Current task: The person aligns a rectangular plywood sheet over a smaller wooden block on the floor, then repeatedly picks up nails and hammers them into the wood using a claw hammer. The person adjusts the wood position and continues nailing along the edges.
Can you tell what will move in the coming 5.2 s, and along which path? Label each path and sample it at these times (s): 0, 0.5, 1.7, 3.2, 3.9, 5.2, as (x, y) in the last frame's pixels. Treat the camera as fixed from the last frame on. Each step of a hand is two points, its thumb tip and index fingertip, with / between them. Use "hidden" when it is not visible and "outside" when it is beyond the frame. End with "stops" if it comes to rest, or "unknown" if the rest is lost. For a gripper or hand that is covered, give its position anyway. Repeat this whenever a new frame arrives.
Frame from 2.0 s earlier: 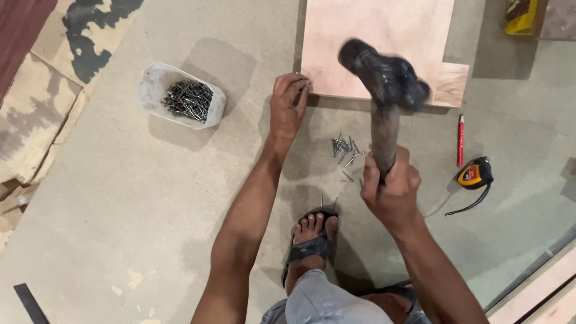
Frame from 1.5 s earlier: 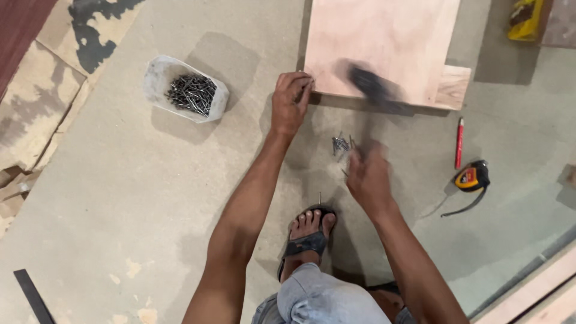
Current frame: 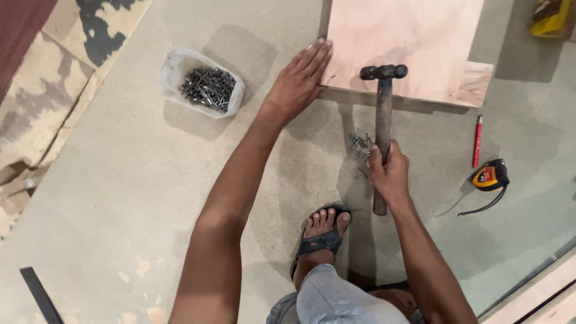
ball-peen hammer with wooden handle: (383, 117) (392, 122) (399, 128) (460, 136) (450, 117) (371, 131)
rectangular plywood sheet: (400, 43) (402, 42) (399, 44) (388, 58) (403, 54) (417, 31)
left hand: (327, 90)/(330, 50) (330, 85)/(322, 65) (311, 88)/(313, 74) (302, 56)/(294, 41) (320, 90)/(321, 74) (317, 95)/(322, 77)
right hand: (374, 147)/(376, 154) (378, 148)/(379, 156) (384, 152)/(381, 153) (451, 157)/(476, 136) (428, 138)/(464, 120) (388, 146)/(390, 129)

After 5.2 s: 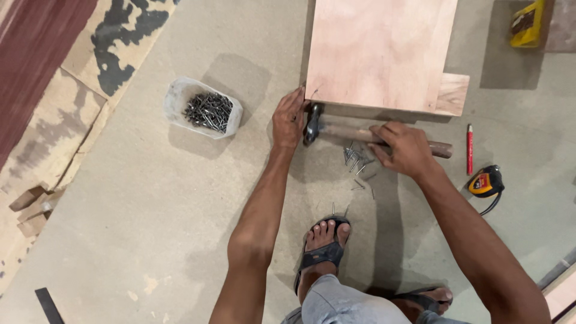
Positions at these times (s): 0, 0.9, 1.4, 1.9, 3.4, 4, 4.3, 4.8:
ball-peen hammer with wooden handle: (356, 134) (357, 136) (356, 127) (352, 127) (534, 219) (398, 101) (383, 122) (340, 130)
left hand: (302, 105)/(305, 88) (302, 103)/(304, 87) (306, 106)/(304, 90) (317, 75)/(314, 61) (347, 135)/(344, 102) (341, 132)/(343, 99) (344, 132)/(342, 99) (352, 132)/(347, 100)
right hand: (374, 147)/(374, 130) (372, 145)/(374, 128) (371, 140)/(374, 123) (367, 141)/(372, 124) (417, 183)/(418, 177) (390, 147)/(395, 146) (366, 149)/(372, 139) (355, 164)/(365, 155)

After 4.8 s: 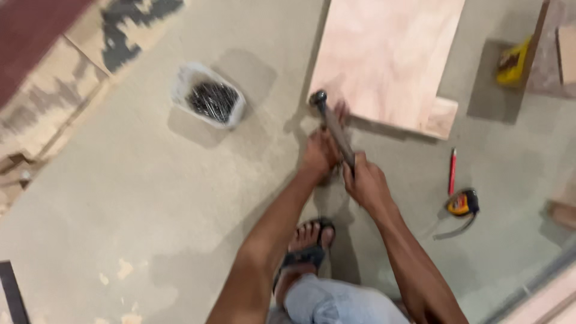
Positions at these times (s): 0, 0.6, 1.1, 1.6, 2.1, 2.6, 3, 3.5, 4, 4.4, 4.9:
ball-peen hammer with wooden handle: (336, 131) (457, 189) (342, 126) (339, 117) (338, 115) (335, 104) (416, 124) (444, 152) (432, 167) (428, 164) (423, 165)
rectangular plywood sheet: (387, 56) (387, 56) (387, 56) (387, 56) (387, 56) (387, 56) (387, 56) (385, 87) (389, 81) (384, 78) (373, 82)
left hand: (345, 136)/(345, 103) (343, 137)/(340, 107) (340, 138)/(339, 112) (341, 139)/(339, 113) (337, 137)/(336, 113) (330, 135)/(332, 113) (301, 106)/(313, 72) (331, 117)/(356, 95) (390, 143)/(399, 98) (391, 129)/(394, 89) (323, 114)/(338, 79)
right hand: (346, 165)/(356, 157) (367, 164)/(362, 173) (345, 159)/(349, 154) (343, 152)/(349, 150) (342, 149)/(350, 142) (342, 146)/(349, 141) (396, 151)/(396, 157) (422, 171)/(416, 178) (413, 179)/(407, 184) (411, 176)/(406, 180) (408, 176)/(402, 181)

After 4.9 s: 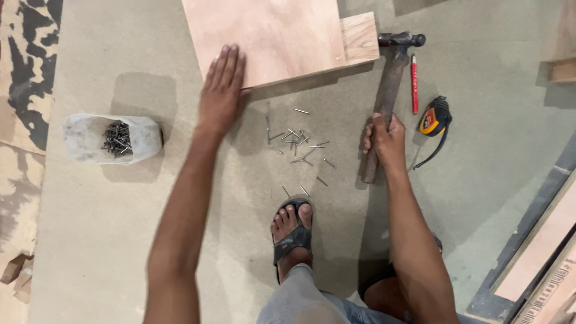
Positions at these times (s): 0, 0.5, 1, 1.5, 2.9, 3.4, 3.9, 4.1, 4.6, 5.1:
ball-peen hammer with wooden handle: (387, 92) (381, 92) (394, 82) (402, 131) (392, 79) (380, 88) (381, 86) (380, 86) (385, 85) (398, 73)
rectangular plywood sheet: (268, 36) (255, 40) (261, 35) (261, 35) (265, 50) (254, 4) stops
steel nail: hidden hidden hidden hidden hidden hidden (315, 142) (316, 92) (327, 21) (329, 28)
left hand: (252, 94)/(242, 52) (349, 70)/(317, 29) (333, 75)/(324, 29) (326, 67)/(330, 31) (238, 88)/(235, 58) (314, 155)/(315, 148) (321, 150)/(322, 143) (316, 97)/(313, 90) (325, 24)/(325, 15) (328, 30)/(325, 24)
right hand: (374, 113)/(372, 120) (369, 114)/(372, 113) (383, 100)/(383, 90) (413, 139)/(413, 121) (386, 99)/(380, 102) (364, 102)/(365, 105) (364, 103)/(366, 107) (363, 104)/(362, 107) (377, 103)/(371, 106) (390, 101)/(393, 101)

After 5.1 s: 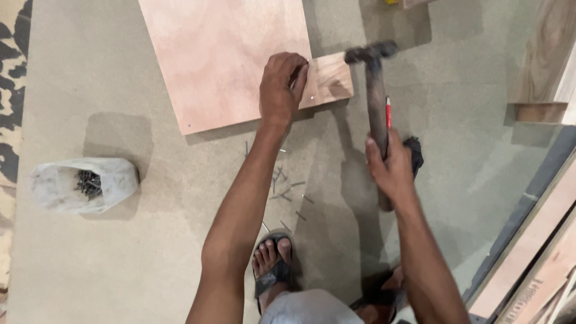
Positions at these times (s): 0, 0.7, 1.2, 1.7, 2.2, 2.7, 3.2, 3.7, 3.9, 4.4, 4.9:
ball-peen hammer with wooden handle: (376, 108) (378, 85) (423, 46) (443, 48) (460, 109) (334, 92) (360, 77) (468, 142) (329, 102) (355, 86) (422, 121)
left hand: (305, 66)/(303, 60) (307, 66)/(305, 59) (304, 70)/(303, 60) (301, 111)/(301, 85) (302, 114)/(301, 86) (299, 112)/(302, 85) (299, 115)/(302, 85) (291, 118)/(300, 88) stops
right hand: (369, 136)/(372, 134) (371, 141)/(382, 129) (401, 135)/(414, 131) (398, 128)/(398, 127) (365, 132)/(372, 125) (345, 132)/(358, 132) (359, 133)/(371, 124) (367, 146)/(363, 148) (336, 139)/(348, 133) (350, 137)/(360, 128) (364, 146)/(363, 151)

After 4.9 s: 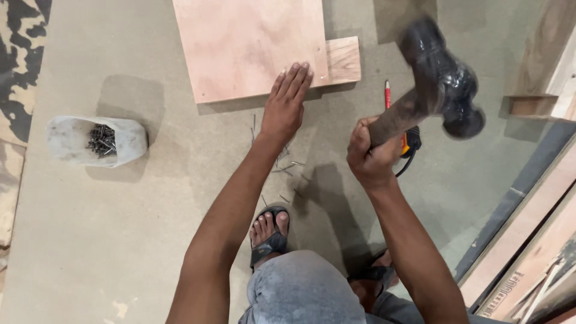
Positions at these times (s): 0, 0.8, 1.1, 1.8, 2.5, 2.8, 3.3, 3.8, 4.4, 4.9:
ball-peen hammer with wooden handle: (416, 103) (361, 80) (323, 81) (285, 82) (274, 77) (271, 74) (280, 77) (269, 75) (264, 86) (255, 90)
steel nail: hidden hidden hidden (206, 97) (200, 83) (193, 96) (219, 94) (240, 99) (183, 62) (187, 64)
left hand: (292, 101)/(307, 71) (312, 91)/(319, 63) (268, 114)/(267, 108) (213, 101)/(210, 97) (199, 87)/(200, 86) (190, 95)/(192, 94) (220, 98)/(207, 78) (242, 107)/(236, 98) (180, 64)/(181, 59) (187, 68)/(184, 63)
right hand: (362, 125)/(360, 130) (345, 109)/(346, 115) (312, 114)/(316, 120) (277, 119)/(282, 125) (274, 119)/(275, 117) (270, 120)/(274, 116) (277, 121)/(277, 117) (266, 122)/(267, 117) (264, 124)/(268, 122) (256, 124)/(259, 125)

